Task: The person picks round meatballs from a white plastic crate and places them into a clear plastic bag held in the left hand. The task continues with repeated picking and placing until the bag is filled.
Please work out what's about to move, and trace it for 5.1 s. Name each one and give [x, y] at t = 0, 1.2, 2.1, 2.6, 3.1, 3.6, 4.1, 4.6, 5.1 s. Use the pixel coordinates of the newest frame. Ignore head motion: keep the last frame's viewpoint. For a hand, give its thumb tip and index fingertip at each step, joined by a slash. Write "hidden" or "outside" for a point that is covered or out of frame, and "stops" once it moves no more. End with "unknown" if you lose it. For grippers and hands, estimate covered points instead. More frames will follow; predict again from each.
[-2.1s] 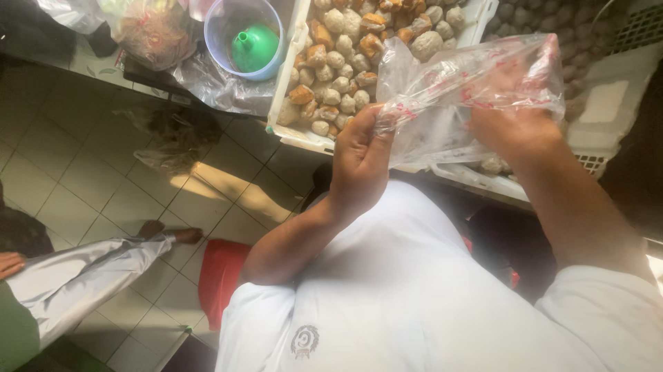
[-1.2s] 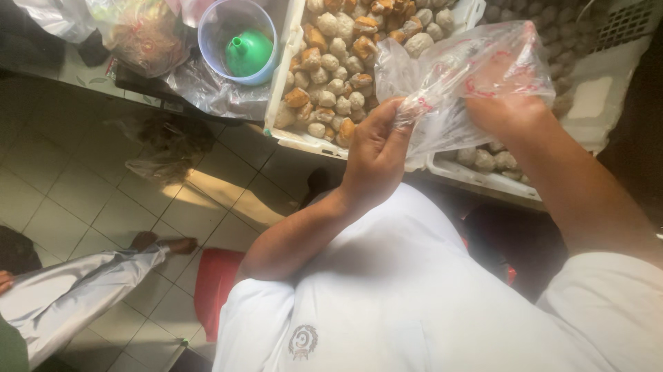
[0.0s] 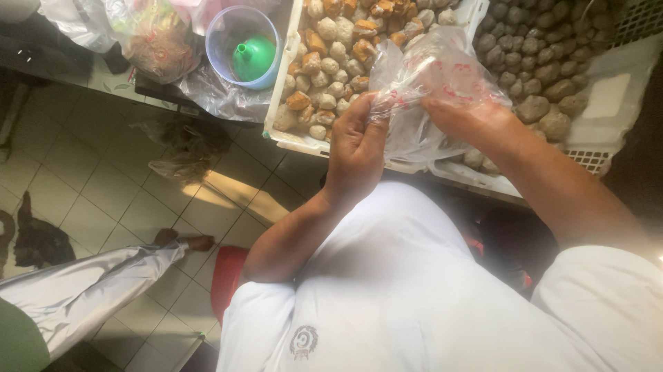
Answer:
clear plastic bag with red print: [433, 95] [433, 93] [430, 90] [424, 110] [419, 113] [430, 104] [471, 92] [482, 66] [594, 109]
left hand: [385, 116]/[400, 98] [391, 99]/[408, 81] [384, 103]/[402, 89] [357, 120]/[367, 123] [366, 134]/[378, 134] [374, 127]/[378, 113] [443, 87]/[450, 87] [518, 49]/[532, 52] [526, 34]/[538, 45]
right hand: [426, 92]/[419, 71] [426, 81]/[416, 66] [422, 80]/[416, 61] [397, 172]/[397, 142] [478, 189]/[487, 175] [552, 158]/[563, 147] [520, 151]/[526, 141] [492, 43]/outside outside

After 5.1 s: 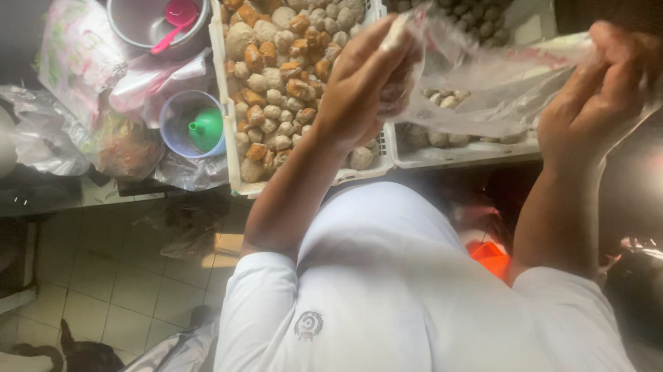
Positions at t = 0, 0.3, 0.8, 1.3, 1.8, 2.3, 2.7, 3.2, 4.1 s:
clear plastic bag with red print: [492, 83] [468, 116] [483, 101] [474, 103] [463, 104] [456, 108] [465, 105] stops
left hand: [395, 51]/[411, 56] [421, 101]/[430, 106] [433, 109]/[441, 116] [430, 89]/[432, 103] [411, 85]/[421, 95] [418, 102]/[421, 120] [423, 98]/[432, 109] [415, 99]/[426, 110] [417, 95]/[427, 110]
right hand: [596, 66]/[587, 53] [518, 118]/[521, 100] [530, 88]/[535, 82] [499, 110]/[503, 104] [459, 134]/[463, 99] [495, 103]/[486, 110] [530, 103]/[507, 88] [527, 103]/[505, 89] [527, 102]/[501, 90]

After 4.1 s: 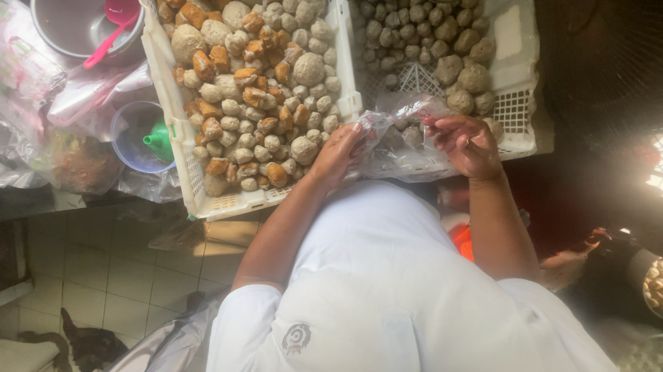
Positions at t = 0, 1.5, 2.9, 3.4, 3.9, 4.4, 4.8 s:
clear plastic bag with red print: [402, 136] [380, 152] [339, 47] [256, 93] [248, 79] [227, 89] [230, 89]
left hand: [359, 126]/[371, 140] [339, 116]/[356, 125] outside/[221, 35] [210, 126]/[237, 115] [252, 155]/[238, 151] [241, 161]/[232, 156] [245, 158]/[242, 153]
right hand: [464, 140]/[441, 124] [400, 153]/[391, 122] outside [301, 112]/[298, 86] [377, 110]/[379, 103] [380, 75]/[372, 73] [382, 86]/[376, 72]

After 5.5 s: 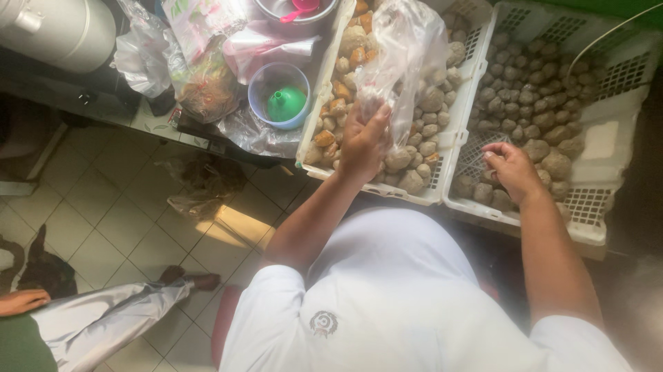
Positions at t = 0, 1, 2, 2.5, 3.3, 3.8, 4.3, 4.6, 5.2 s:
clear plastic bag with red print: [402, 62] [425, 72] [407, 121] [396, 132] [434, 125] [424, 107] [425, 135] [432, 140] [418, 129]
left hand: [384, 113]/[385, 102] [382, 116]/[387, 108] [392, 177]/[398, 185] [385, 195]/[395, 204] [377, 148]/[369, 130] [361, 124]/[376, 121] [358, 137]/[375, 133] stops
right hand: [486, 155]/[483, 152] [472, 76]/[469, 70] [471, 207]/[459, 203] [396, 159]/[408, 114] [524, 97]/[501, 110] [481, 97]/[497, 89] [437, 170]/[439, 155] [441, 181]/[444, 166] [548, 173]/[551, 163]

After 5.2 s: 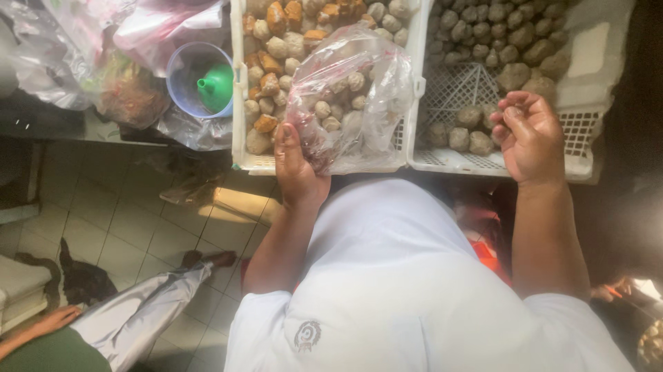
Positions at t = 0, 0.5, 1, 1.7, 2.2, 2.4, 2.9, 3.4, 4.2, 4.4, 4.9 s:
clear plastic bag with red print: [350, 95] [357, 88] [348, 100] [363, 95] [357, 91] [360, 87] [353, 78] [357, 86] [362, 79] [357, 82] [340, 80]
left hand: [285, 126]/[302, 106] [288, 133]/[306, 120] [292, 142]/[308, 121] [321, 130]/[317, 102] [323, 125]/[316, 101] [325, 122]/[318, 99] [325, 116]/[321, 89] [312, 116]/[311, 93] [321, 107]/[325, 84] [307, 105]/[311, 84] [295, 109]/[296, 85]
right hand: [509, 109]/[512, 96] [351, 116]/[339, 105] [357, 136]/[348, 115] [424, 118]/[424, 115] [445, 78]/[448, 60] [449, 78]/[442, 69] [370, 105]/[367, 89] [466, 61]/[465, 52] [398, 90]/[394, 78] [465, 48]/[472, 38] [477, 25]/[476, 30]

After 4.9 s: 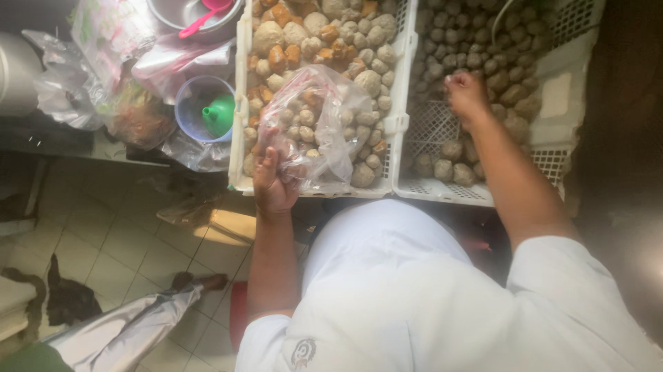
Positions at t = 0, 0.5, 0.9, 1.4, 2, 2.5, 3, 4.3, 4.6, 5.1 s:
clear plastic bag with red print: [313, 126] [315, 128] [305, 132] [302, 136] [306, 134] [300, 129] [300, 133] [307, 125] [308, 127] [308, 131]
small round grey meatball: hidden hidden hidden [411, 128] hidden hidden [353, 158] hidden hidden hidden
left hand: [272, 150]/[275, 129] [280, 148]/[287, 120] [258, 149]/[264, 118] [257, 152]/[263, 124] [265, 155]/[271, 132] [264, 149]/[269, 126] [267, 155]/[270, 125] [268, 149]/[273, 119] [266, 150]/[269, 120] [263, 150]/[265, 120]
right hand: [445, 76]/[444, 81] [314, 145]/[308, 117] [420, 98]/[422, 96] [424, 118]/[422, 109] [417, 168]/[410, 162] [412, 173]/[416, 172] [355, 173]/[343, 162] [328, 156]/[319, 133] [414, 91]/[415, 85] [427, 103]/[424, 99]

